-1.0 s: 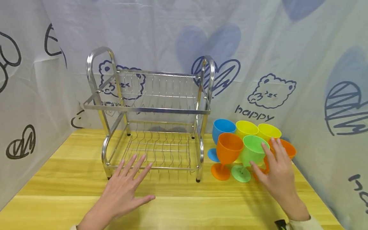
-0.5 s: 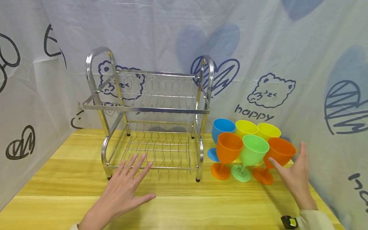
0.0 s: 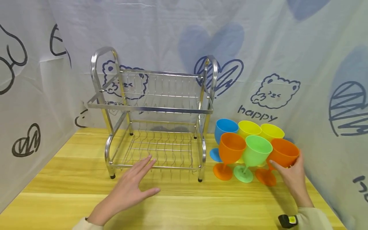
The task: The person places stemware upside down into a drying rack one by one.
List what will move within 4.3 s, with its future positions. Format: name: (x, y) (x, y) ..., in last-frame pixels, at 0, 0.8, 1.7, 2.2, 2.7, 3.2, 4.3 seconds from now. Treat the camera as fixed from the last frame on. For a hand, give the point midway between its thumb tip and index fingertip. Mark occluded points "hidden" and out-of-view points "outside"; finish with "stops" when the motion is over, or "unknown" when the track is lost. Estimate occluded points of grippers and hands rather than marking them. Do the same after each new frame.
orange plastic goblet: (280, 158) (290, 159) (247, 163) (222, 167) (207, 172) (207, 174) (204, 155)
left hand: (159, 170) (169, 166) (176, 158) (186, 159) (192, 165) (194, 167) (178, 153)
right hand: (275, 151) (285, 152) (241, 157) (215, 165) (199, 171) (197, 172) (213, 172)

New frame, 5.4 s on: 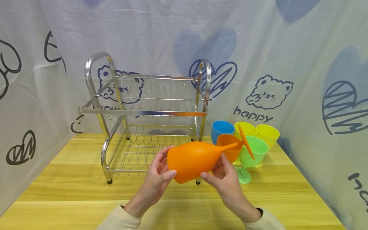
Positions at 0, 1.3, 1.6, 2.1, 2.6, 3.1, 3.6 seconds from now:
orange plastic goblet: (202, 158) (225, 139) (228, 130) (228, 117) (216, 101) (181, 76) (148, 63)
left hand: (176, 156) (94, 98) (90, 97) (98, 95) stops
right hand: (200, 157) (222, 138) (226, 127) (224, 117) (214, 100) (181, 79) (150, 68)

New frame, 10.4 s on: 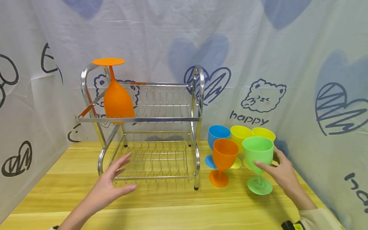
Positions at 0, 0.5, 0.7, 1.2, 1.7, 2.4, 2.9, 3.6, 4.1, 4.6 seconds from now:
green plastic goblet: (258, 160) (246, 161) (241, 163) (226, 171) (211, 178) (205, 180) (205, 174) (202, 157) (206, 160) (210, 157)
left hand: (136, 165) (153, 163) (163, 163) (176, 168) (187, 171) (193, 175) (188, 170) (177, 156) (181, 158) (175, 152)
right hand: (257, 151) (243, 154) (237, 156) (220, 168) (205, 176) (197, 179) (201, 172) (210, 160) (203, 157) (207, 153)

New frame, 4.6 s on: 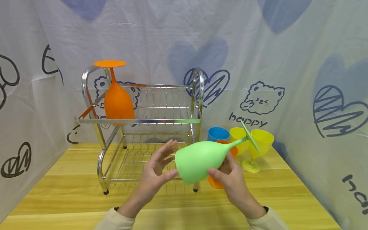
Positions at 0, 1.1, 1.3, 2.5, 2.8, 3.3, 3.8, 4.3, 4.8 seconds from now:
green plastic goblet: (209, 158) (222, 148) (224, 144) (212, 101) (200, 89) (179, 80) (165, 81) (151, 91) (148, 96)
left hand: (175, 153) (82, 105) (87, 106) (95, 107) stops
right hand: (206, 154) (220, 146) (221, 141) (209, 101) (199, 90) (180, 81) (166, 81) (153, 90) (149, 95)

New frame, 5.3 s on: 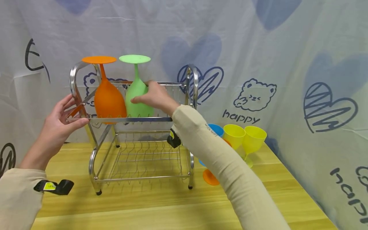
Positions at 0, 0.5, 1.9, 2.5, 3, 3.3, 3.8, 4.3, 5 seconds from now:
orange plastic goblet: (212, 172) (212, 172) (212, 172) (212, 172) (218, 158) (218, 158) (218, 158) (215, 162) (203, 167)
left hand: (84, 107) (84, 107) (88, 133) (121, 150) (136, 158) (139, 161) (144, 162) (149, 160) (169, 161)
right hand: (138, 95) (142, 95) (213, 122) (223, 142) (219, 148) (217, 151) (218, 152) (212, 155) (197, 164)

